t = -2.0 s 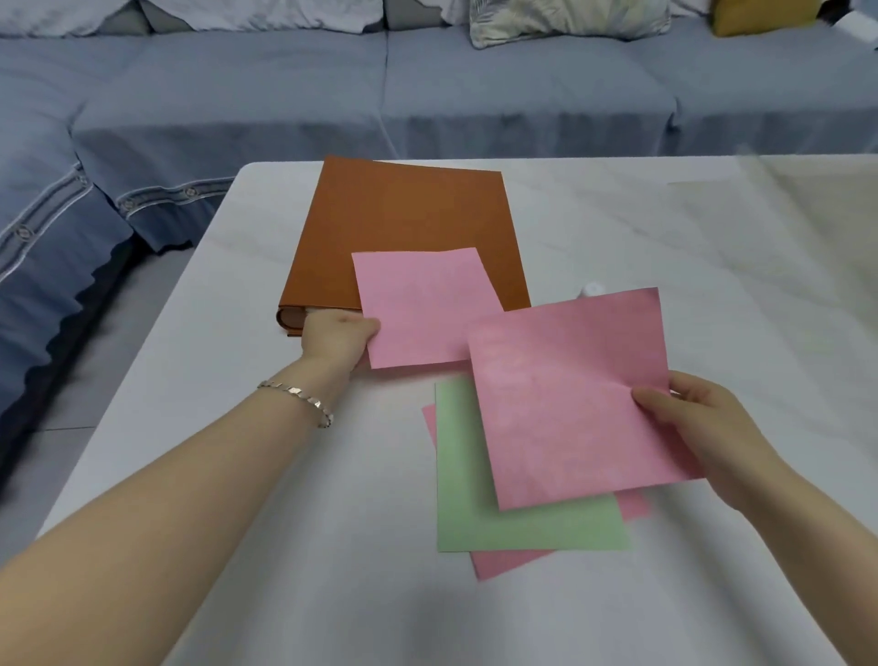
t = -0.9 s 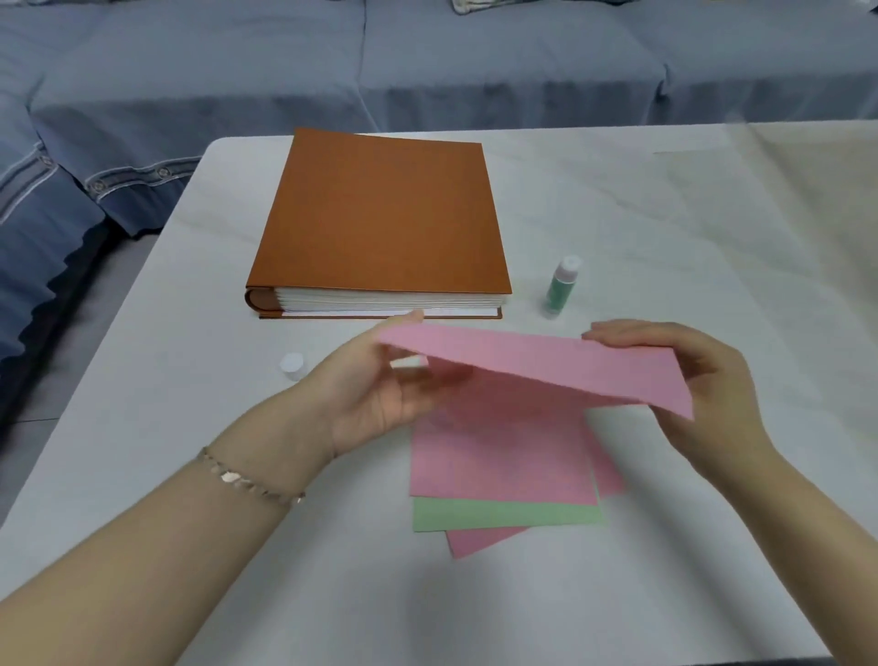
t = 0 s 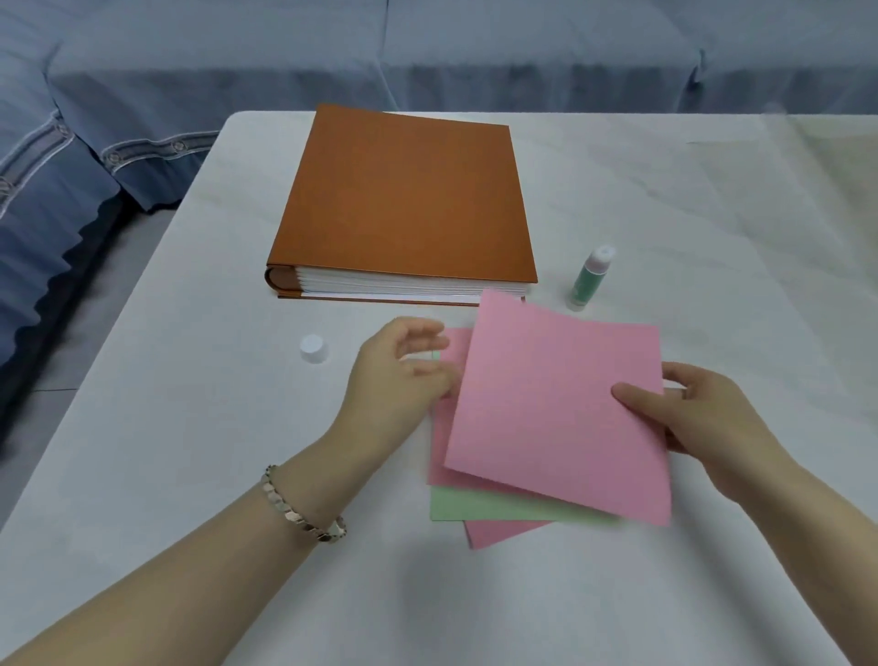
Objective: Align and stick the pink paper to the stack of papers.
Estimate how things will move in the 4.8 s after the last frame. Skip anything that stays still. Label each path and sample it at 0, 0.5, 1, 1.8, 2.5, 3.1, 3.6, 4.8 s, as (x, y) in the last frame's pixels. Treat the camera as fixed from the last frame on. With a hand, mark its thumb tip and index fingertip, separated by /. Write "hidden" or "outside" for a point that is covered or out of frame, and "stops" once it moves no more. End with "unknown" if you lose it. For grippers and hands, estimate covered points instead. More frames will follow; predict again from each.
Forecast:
pink square paper sheet: (562, 405) (575, 418) (564, 421) (561, 421) (560, 421) (534, 420) (528, 414) (527, 420)
pink square paper sheet: (444, 412) (460, 412) (462, 411) (463, 413) (464, 405) (447, 401) hidden hidden
left hand: (458, 367)/(450, 327) (445, 403)/(429, 375) (459, 418)/(444, 393) (457, 427)/(445, 400) (481, 434)/(461, 406) (453, 470)/(451, 412) (434, 480)/(437, 435) (434, 474)/(438, 447)
right hand: (612, 384)/(616, 366) (620, 389)/(619, 374) (607, 395)/(604, 379) (605, 395)/(604, 381) (605, 397)/(603, 383) (593, 415)/(582, 407) (589, 416)/(577, 405) (587, 426)/(586, 404)

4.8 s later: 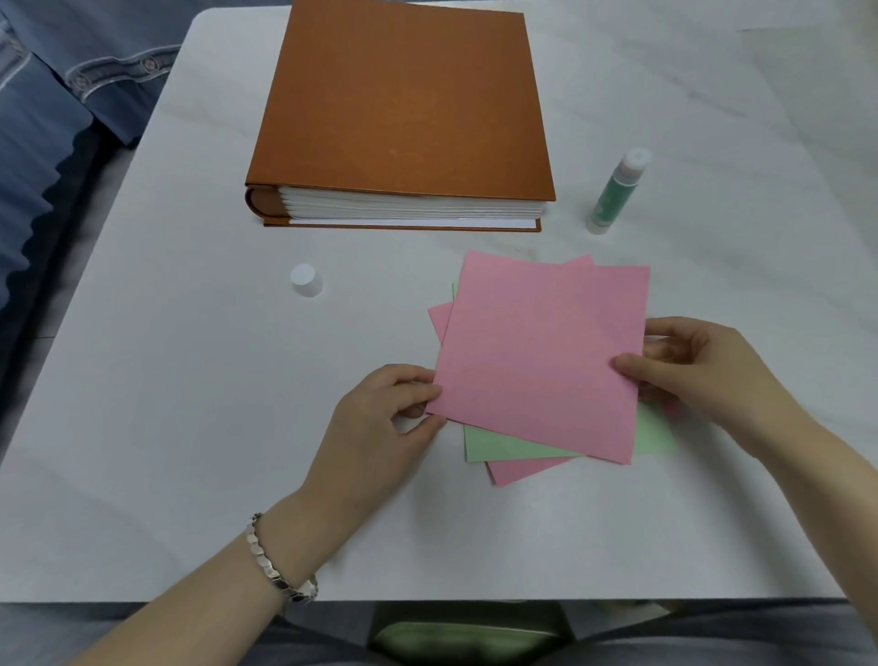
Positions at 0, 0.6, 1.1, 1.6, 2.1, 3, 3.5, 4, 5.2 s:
left hand: (441, 410)/(445, 382) (440, 411)/(444, 383) (440, 413)/(445, 384) (439, 410)/(444, 381) (483, 367)/(487, 350) (518, 340)/(517, 301) (519, 339)/(517, 299) (524, 340)/(518, 304) (506, 316)/(503, 282)
right hand: (609, 358)/(608, 333) (607, 388)/(618, 370) (603, 391)/(612, 340) (562, 394)/(543, 365) (513, 378)/(509, 338) (552, 323)/(561, 286) (642, 331)/(659, 290) (587, 326)/(597, 277) (520, 338)/(522, 300)

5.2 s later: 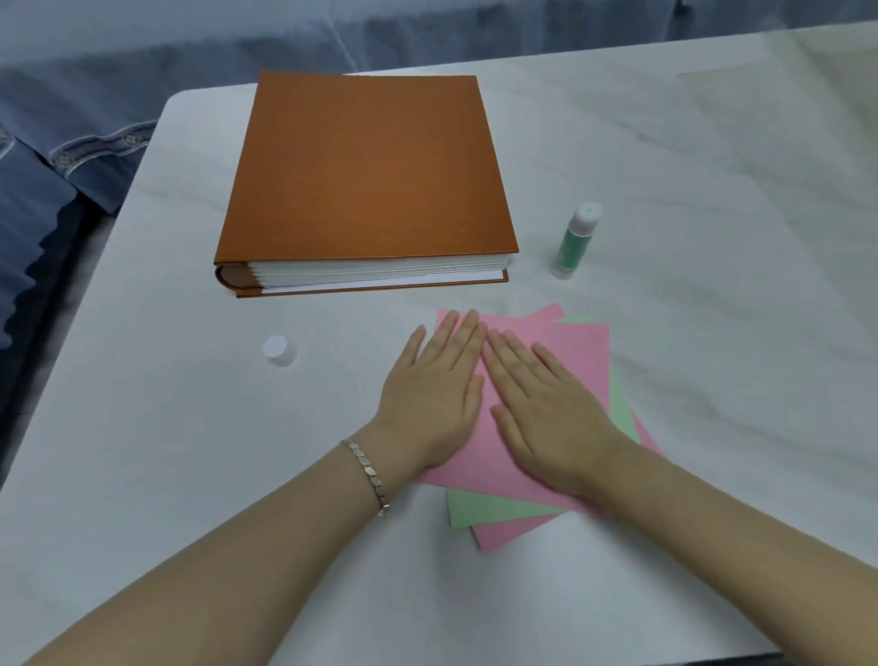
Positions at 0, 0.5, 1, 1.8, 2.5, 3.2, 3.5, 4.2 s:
pink square paper sheet: (519, 405) (519, 405) (519, 405) (519, 405) (519, 405) (517, 408) (518, 410) (455, 402)
left hand: (479, 373)/(476, 335) (488, 376)/(492, 338) (498, 382)/(503, 324) (525, 413)/(516, 374) (447, 413)/(452, 375) (447, 417)/(458, 378) (448, 416)/(457, 377) (481, 352)/(500, 371)
right hand: (496, 394)/(496, 352) (516, 445)/(510, 395) (542, 454)/(537, 399) (540, 399)/(541, 359) (610, 399)/(605, 351) (602, 399)/(608, 366) (587, 390)/(599, 367) (544, 397)/(513, 376)

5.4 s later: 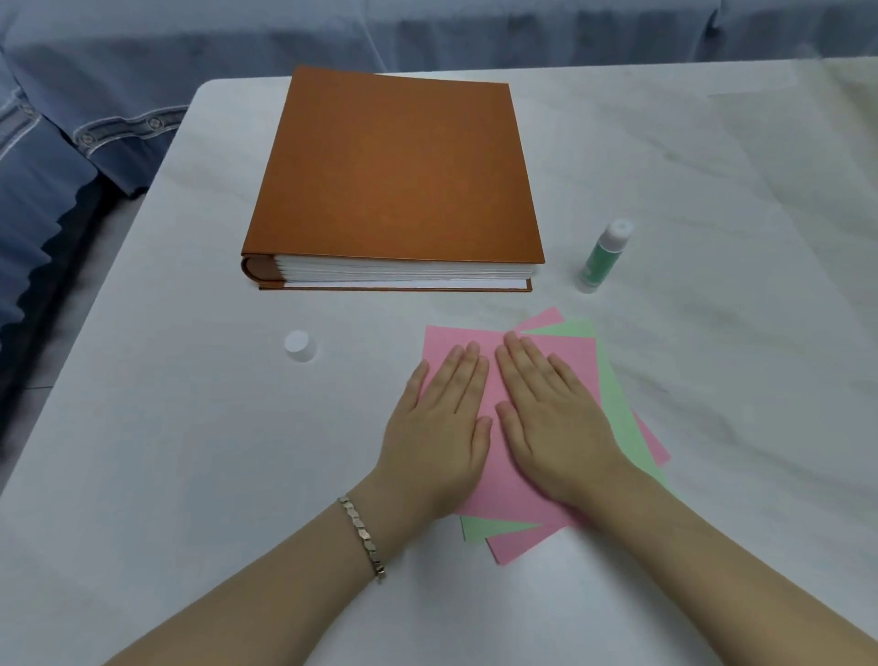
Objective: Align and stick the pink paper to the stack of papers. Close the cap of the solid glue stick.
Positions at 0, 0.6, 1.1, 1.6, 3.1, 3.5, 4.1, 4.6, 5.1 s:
green and white glue stick: (605, 255) (605, 255) (605, 255) (605, 255) (605, 255) (605, 255) (617, 243) (564, 358) (498, 344)
left hand: (483, 403)/(472, 367) (563, 410)/(558, 365) (486, 382)/(484, 342) (471, 372)/(486, 325) (532, 438)/(525, 391) (435, 406)/(433, 366) (448, 373)/(449, 365) (515, 398)/(521, 369) (453, 369)/(470, 373)
right hand: (504, 397)/(507, 358) (582, 391)/(586, 350) (582, 388)/(587, 345) (510, 401)/(508, 357) (573, 419)/(582, 381) (564, 422)/(567, 368) (591, 239)/(595, 268) (526, 330)/(532, 356) (502, 358)/(504, 354)

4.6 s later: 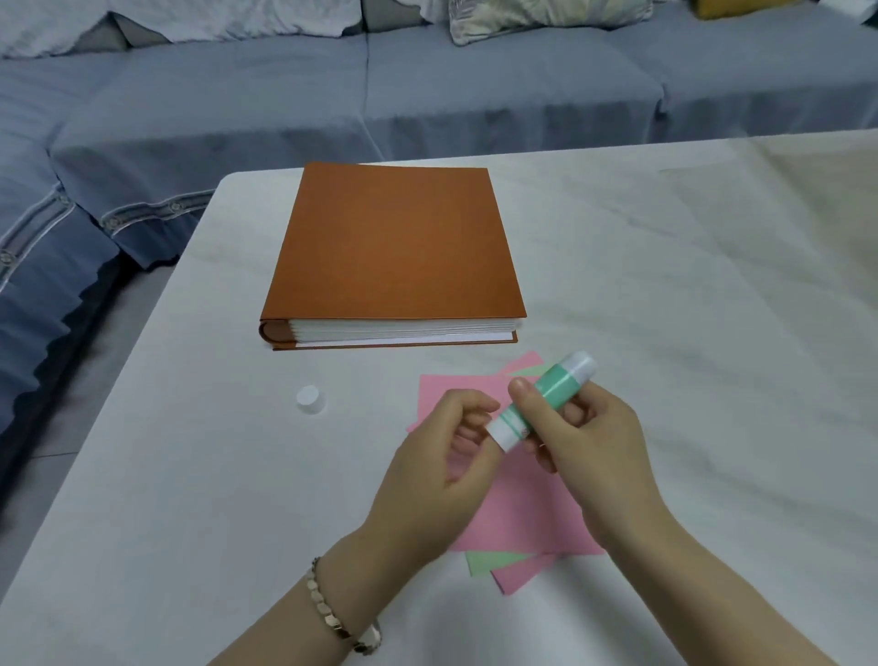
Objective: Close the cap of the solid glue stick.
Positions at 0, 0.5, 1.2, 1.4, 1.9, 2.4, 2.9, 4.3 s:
green and white glue stick: (542, 400) (484, 390) (508, 421) (503, 439) (504, 428) (502, 432) (492, 448) (474, 443)
left hand: (502, 436)/(507, 411) (447, 413)/(463, 417) (475, 420)/(487, 449) (459, 411)/(470, 482) (452, 408)/(449, 441) (473, 418)/(457, 439) (448, 413)/(461, 469) (339, 388)/(322, 351)
right hand: (508, 377)/(517, 400) (489, 402)/(490, 398) (465, 428)/(489, 415) (458, 451)/(482, 423) (480, 406)/(494, 434) (484, 416)/(489, 436) (461, 451)/(480, 440) (449, 454)/(462, 440)

